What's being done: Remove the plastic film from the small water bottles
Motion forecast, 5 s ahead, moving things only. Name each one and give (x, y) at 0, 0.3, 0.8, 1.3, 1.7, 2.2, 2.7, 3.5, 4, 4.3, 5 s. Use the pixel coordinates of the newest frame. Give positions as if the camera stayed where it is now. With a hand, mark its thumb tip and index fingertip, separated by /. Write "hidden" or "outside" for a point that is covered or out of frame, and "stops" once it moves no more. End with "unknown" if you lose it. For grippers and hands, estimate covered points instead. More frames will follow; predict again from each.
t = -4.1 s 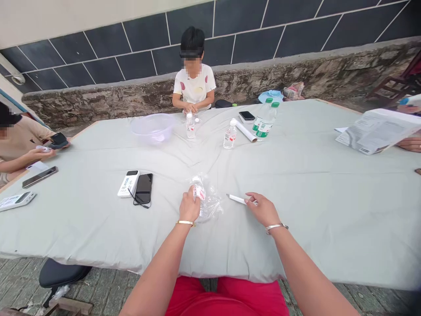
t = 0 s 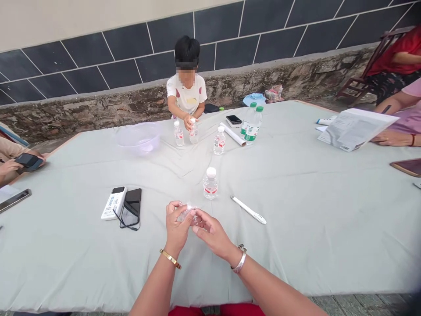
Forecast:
white utility knife: (249, 210) (249, 210) (249, 210) (249, 210) (249, 210) (249, 210) (249, 210) (249, 210) (227, 198) (233, 199) (244, 202)
small red-label water bottle: (210, 183) (210, 183) (205, 161) (205, 137) stops
small red-label water bottle: (178, 134) (178, 134) (178, 134) (178, 134) (178, 134) (178, 134) (182, 145) (193, 205) (202, 206) stops
clear plastic film: (187, 215) (183, 202) (173, 202) (167, 195) (145, 142) hidden hidden hidden hidden hidden hidden
clear plastic film: (178, 134) (178, 134) (178, 134) (178, 134) (178, 134) (178, 134) (182, 144) (193, 203) (202, 204) stops
left hand: (193, 209)/(192, 209) (188, 200)/(182, 197) (173, 195)/(171, 199) (170, 190)/(165, 191) (141, 139)/(142, 139) (172, 186)/(172, 188) (177, 209)/(180, 214) (195, 215)/(188, 208) (200, 219)/(195, 210) (199, 220)/(196, 211) (199, 222)/(198, 220)
right hand: (194, 226)/(188, 209) (214, 203)/(211, 196) (203, 171)/(209, 165) (204, 148)/(213, 144) (199, 167)/(198, 157) (184, 148)/(189, 139) (181, 155)/(185, 150) (210, 206)/(211, 198) (231, 195)/(225, 196) unknown

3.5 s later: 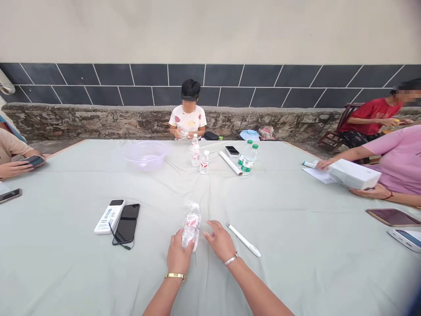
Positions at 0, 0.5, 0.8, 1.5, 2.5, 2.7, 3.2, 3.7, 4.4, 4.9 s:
white utility knife: (244, 240) (223, 224) (228, 226) (238, 231) (241, 235) stops
small red-label water bottle: (191, 227) (199, 230) (199, 231) (199, 230) (198, 229) (186, 229) (189, 229) (193, 227) (211, 217) (214, 199)
clear plastic film: (191, 226) (199, 228) (199, 229) (198, 228) (201, 227) (195, 235) (193, 233) (185, 230) (191, 229) (184, 247)
left hand: (190, 239)/(183, 230) (194, 244)/(190, 234) (194, 245)/(190, 235) (194, 247)/(192, 245) (200, 243)/(204, 235) (175, 231)/(178, 230) (177, 228)/(178, 231) (173, 226)/(172, 229) (174, 245)/(173, 232) (159, 254)/(155, 256)
right hand: (206, 230)/(206, 222) (226, 222)/(220, 223) unknown

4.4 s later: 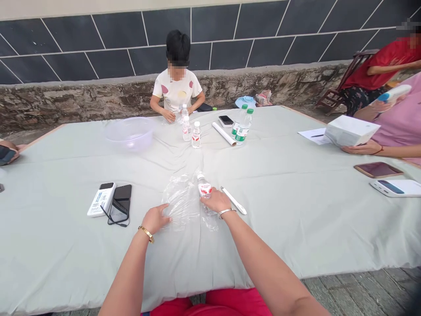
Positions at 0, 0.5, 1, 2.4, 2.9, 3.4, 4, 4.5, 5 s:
small red-label water bottle: (205, 189) (207, 171) (205, 170) (207, 172) (206, 151) (206, 135) stops
small red-label water bottle: (186, 130) (186, 130) (186, 130) (186, 130) (186, 130) (186, 130) (186, 129) (179, 149) (186, 198)
clear plastic film: (185, 202) (179, 219) (169, 231) (167, 196) (165, 191) (152, 158) hidden hidden hidden
clear plastic film: (186, 130) (186, 130) (186, 130) (186, 130) (186, 130) (186, 130) (186, 128) (178, 148) (186, 197)
left hand: (170, 217)/(169, 207) (156, 227)/(152, 229) (176, 232)/(171, 235) (170, 192)/(164, 194) (169, 186)/(164, 190) (155, 153)/(151, 155) (162, 172)/(163, 175) unknown
right hand: (201, 199)/(208, 192) (202, 180)/(209, 170) (177, 250)/(168, 226) (203, 180)/(210, 173) unknown

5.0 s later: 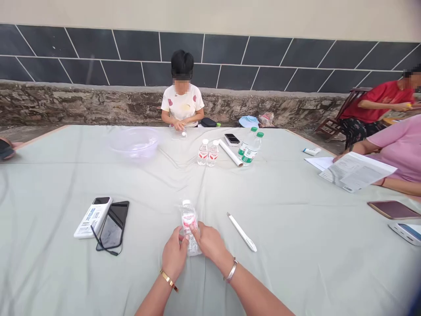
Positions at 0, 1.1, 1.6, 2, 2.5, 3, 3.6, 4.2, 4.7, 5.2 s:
white utility knife: (242, 232) (225, 274) (239, 234) (247, 240) stops
small red-label water bottle: (189, 226) (192, 229) (192, 228) (193, 228) (194, 229) (195, 230) (185, 232) (173, 236) (178, 233) (189, 226)
clear plastic film: (189, 226) (192, 229) (193, 229) (195, 229) (196, 232) (202, 237) (194, 236) (186, 238) (179, 233) (168, 241)
left hand: (186, 234)/(182, 228) (189, 231)/(184, 226) (190, 230)/(183, 226) (189, 230)/(182, 225) (196, 241)/(182, 227) (189, 270)/(191, 276) (175, 242)/(177, 226) (160, 232)/(160, 239) (151, 231)/(156, 236) (152, 233)/(143, 219)
right hand: (191, 227)/(195, 234) (227, 270)/(219, 265) (233, 234)/(233, 225) (206, 224)/(206, 232) (208, 237)/(206, 231) (221, 247)/(213, 246) (202, 229)/(197, 225) (196, 226)/(193, 218) (185, 227)/(185, 214) (188, 225)/(189, 211)

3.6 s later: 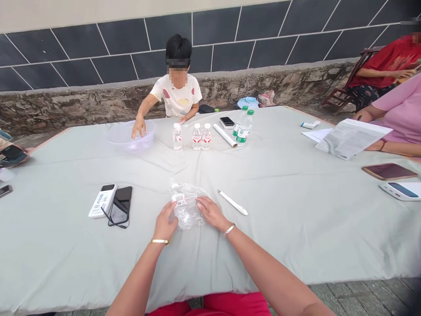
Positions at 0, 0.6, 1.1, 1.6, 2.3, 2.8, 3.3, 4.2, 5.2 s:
small red-label water bottle: (182, 205) (172, 209) (178, 206) (187, 200) (205, 187) (193, 137) stops
clear plastic film: (187, 205) (182, 207) (177, 205) (167, 211) (164, 220) (170, 224) (163, 230) (174, 215) hidden
left hand: (175, 215)/(177, 203) (162, 209)/(163, 215) (155, 208)/(159, 213) (154, 209)/(147, 199) (138, 236)/(139, 238) (161, 243)/(172, 223) (155, 207)/(150, 202) (176, 213)/(173, 209) unknown
right hand: (198, 203)/(194, 200) (192, 201)/(190, 195) (183, 202)/(183, 193) (185, 200)/(187, 190) (202, 192)/(205, 185) (194, 210)/(196, 193) (182, 250)/(180, 252) (206, 198)/(213, 187) (192, 152)/(199, 146)

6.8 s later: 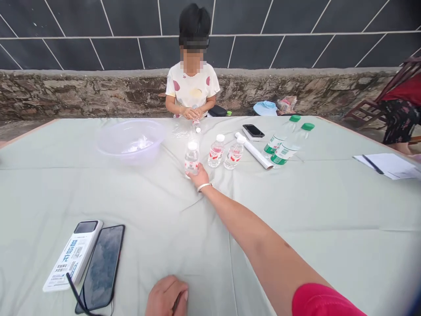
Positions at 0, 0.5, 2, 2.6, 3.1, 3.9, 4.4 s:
white utility knife: (303, 304) (303, 304) (270, 281) (288, 286) stops
small red-label water bottle: (191, 160) (208, 293) (192, 283) (201, 291) (202, 298) (203, 294) (187, 292)
clear plastic film: (191, 158) (206, 285) (193, 279) (201, 287) (202, 293) (215, 293) outside
left hand: (185, 287)/(188, 293) (189, 276)/(186, 259) (184, 261)/(181, 259) (197, 275)/(183, 262) (193, 266)/(182, 261) (188, 267)/(180, 257) (173, 267)/(163, 251)
right hand: (189, 178)/(194, 169) (199, 283)/(207, 254) (272, 284)/(259, 268) (213, 258)/(213, 270) (203, 278)/(210, 295) (228, 278)/(233, 294) (256, 299)/outside

